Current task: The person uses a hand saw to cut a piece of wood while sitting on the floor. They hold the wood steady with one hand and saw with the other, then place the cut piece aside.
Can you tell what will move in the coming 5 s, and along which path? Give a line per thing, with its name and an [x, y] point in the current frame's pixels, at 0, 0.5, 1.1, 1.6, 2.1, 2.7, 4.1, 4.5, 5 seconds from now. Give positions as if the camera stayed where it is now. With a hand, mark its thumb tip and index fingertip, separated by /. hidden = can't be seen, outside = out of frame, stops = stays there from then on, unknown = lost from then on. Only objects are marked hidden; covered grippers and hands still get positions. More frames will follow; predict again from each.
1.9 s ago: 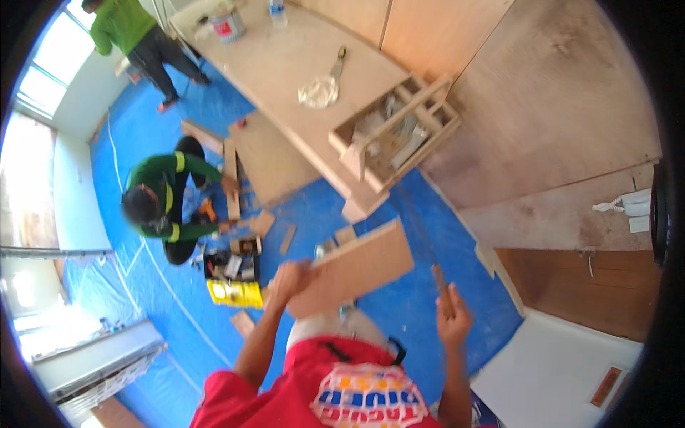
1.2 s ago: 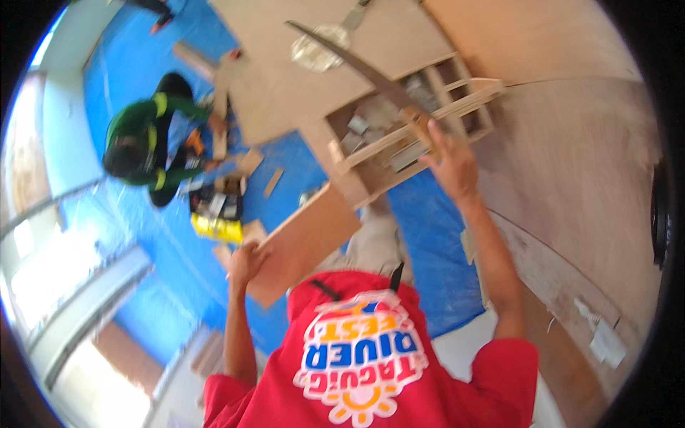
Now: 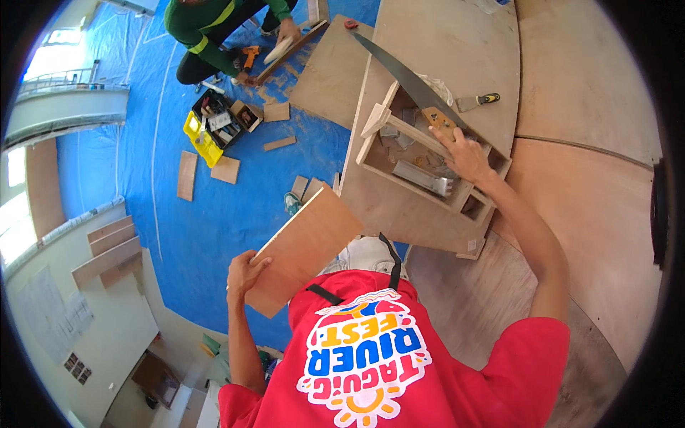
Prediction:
hand saw with wooden handle: [415, 88] [420, 76] [374, 218] [340, 229] [340, 225] [339, 226] [343, 285] [327, 228] [334, 232]
rectangular plywood board: [302, 250] [321, 244] [340, 209] [336, 210] [335, 210] [336, 210] [345, 208] [340, 211] [336, 210]
wooden tool caddy: [430, 152] [445, 133] [416, 155] stops
left hand: [271, 259]/[258, 262] [296, 242]/[282, 238] [334, 201]/[328, 185] [334, 178]/[326, 182] [330, 175]/[322, 185] [331, 174]/[323, 183] [341, 193]/[336, 178] [336, 200]/[333, 178] [332, 200]/[325, 182]
right hand: [449, 156]/[432, 125] [457, 136]/[447, 96] [356, 302]/[380, 291] [327, 283]/[344, 271] [326, 286]/[344, 273] [326, 285]/[344, 272] [295, 360]/[339, 357] [315, 279]/[333, 268] [320, 285]/[338, 273]

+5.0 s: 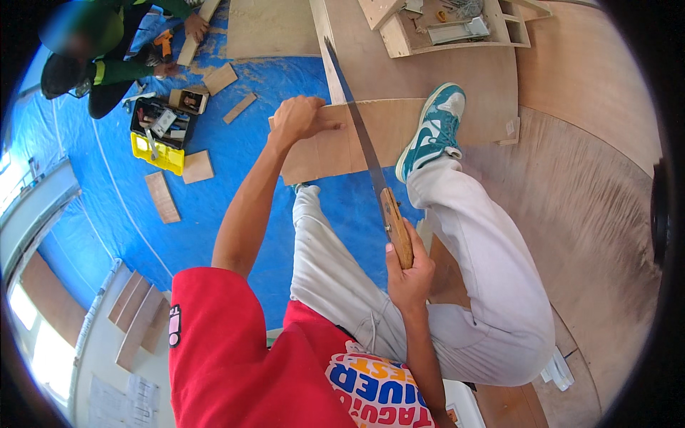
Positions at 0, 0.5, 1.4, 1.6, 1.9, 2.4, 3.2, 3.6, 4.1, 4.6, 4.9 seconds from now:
hand saw with wooden handle: [374, 166] [367, 168] [367, 177] [367, 176] [365, 183] [370, 179] [364, 179] [363, 178] [366, 189] [369, 194] [372, 198]
left hand: [342, 129]/[319, 112] [340, 130]/[323, 112] [340, 110]/[320, 113] stops
right hand: [389, 247]/[403, 219] [387, 250]/[400, 222] [383, 258]/[397, 230] [382, 259]/[396, 230] [379, 266]/[394, 236] [387, 261]/[403, 231] [379, 262]/[393, 233] [380, 263]/[394, 233] [379, 274]/[393, 244] [379, 282]/[393, 253] [381, 283]/[397, 254]

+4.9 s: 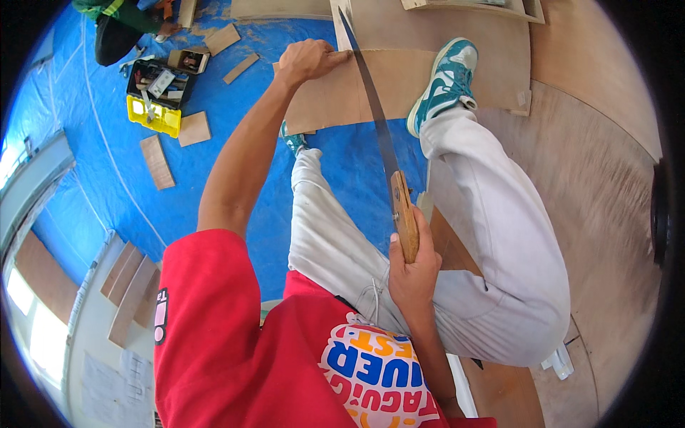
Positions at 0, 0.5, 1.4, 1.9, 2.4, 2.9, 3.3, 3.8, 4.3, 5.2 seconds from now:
hand saw with wooden handle: [383, 139] [393, 139] [389, 152] [381, 134] [371, 138] [382, 120] [384, 138] [389, 140] [363, 63] [371, 82]
right hand: [391, 236]/[409, 204] [408, 238]/[429, 207] [402, 253]/[420, 218] [396, 225]/[412, 192] [385, 240]/[400, 205] [396, 212]/[412, 179] [396, 230]/[411, 198] [403, 240]/[422, 207] [374, 113]/[388, 89] [386, 148]/[401, 124]

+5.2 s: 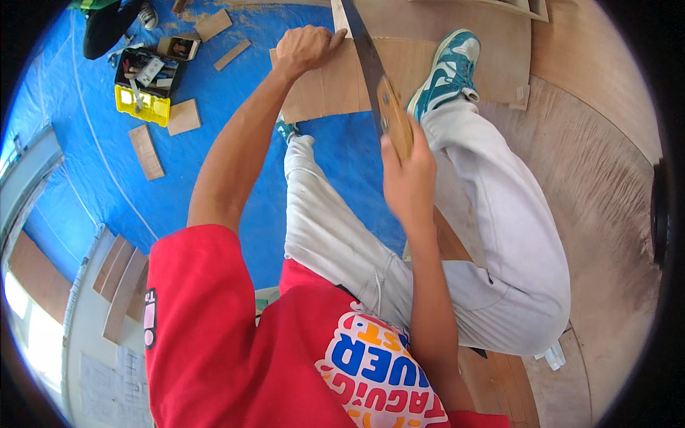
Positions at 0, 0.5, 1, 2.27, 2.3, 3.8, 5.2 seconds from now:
hand saw with wooden handle: [374, 70] [364, 42] [385, 109] [383, 119] [380, 112] [391, 137] [365, 62]
right hand: [388, 138]/[403, 114] [373, 80]/[387, 61] [395, 198]/[411, 169] [398, 220]/[416, 186] [394, 211]/[410, 177] [398, 233]/[416, 204] [372, 113]/[385, 86]

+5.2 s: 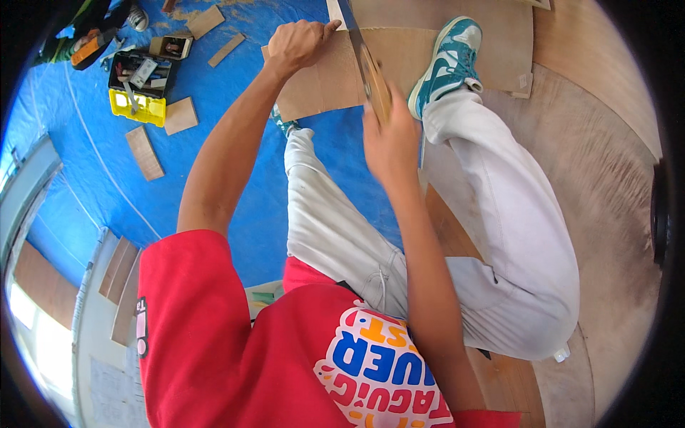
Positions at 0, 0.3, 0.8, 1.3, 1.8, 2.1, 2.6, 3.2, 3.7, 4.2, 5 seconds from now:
hand saw with wooden handle: [362, 53] [370, 68] [358, 31] [383, 107] [384, 119] [361, 55] [387, 136] [383, 112] [395, 147] [405, 149] [403, 129]
left hand: [337, 25]/[311, 42] [336, 21]/[311, 39] [335, 24]/[310, 44] [337, 25]/[311, 44] [338, 23]/[311, 43] [336, 23]/[311, 43] [293, 39]/[276, 61] stops
right hand: [371, 107]/[384, 78] [384, 128]/[397, 100] [366, 73]/[380, 53] [398, 194]/[415, 164] [397, 212]/[415, 183] [371, 118]/[385, 92] [398, 232]/[415, 201] [400, 199]/[418, 169] [414, 250]/[432, 218] [429, 267]/[447, 233] [425, 229]/[440, 197]

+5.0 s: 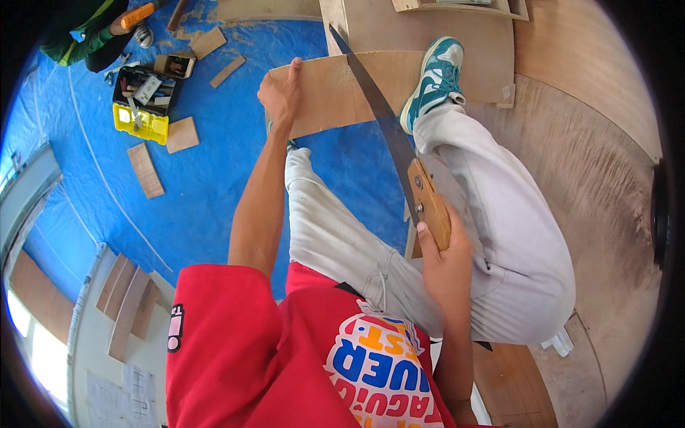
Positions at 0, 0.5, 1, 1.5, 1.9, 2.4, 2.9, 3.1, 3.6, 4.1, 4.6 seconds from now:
hand saw with wooden handle: [396, 139] [380, 131] [362, 70] [386, 149] [384, 142] [381, 142] [363, 75] [385, 161] [361, 74] [361, 80] [389, 163]
right hand: [420, 225]/[432, 197] [399, 209]/[410, 181] [373, 108]/[380, 95] [406, 231]/[418, 204] [400, 216]/[414, 187] [397, 216]/[410, 190] [370, 106]/[379, 93] [400, 245]/[412, 222] [366, 106]/[376, 86] [368, 119]/[377, 104] [405, 252]/[419, 226]

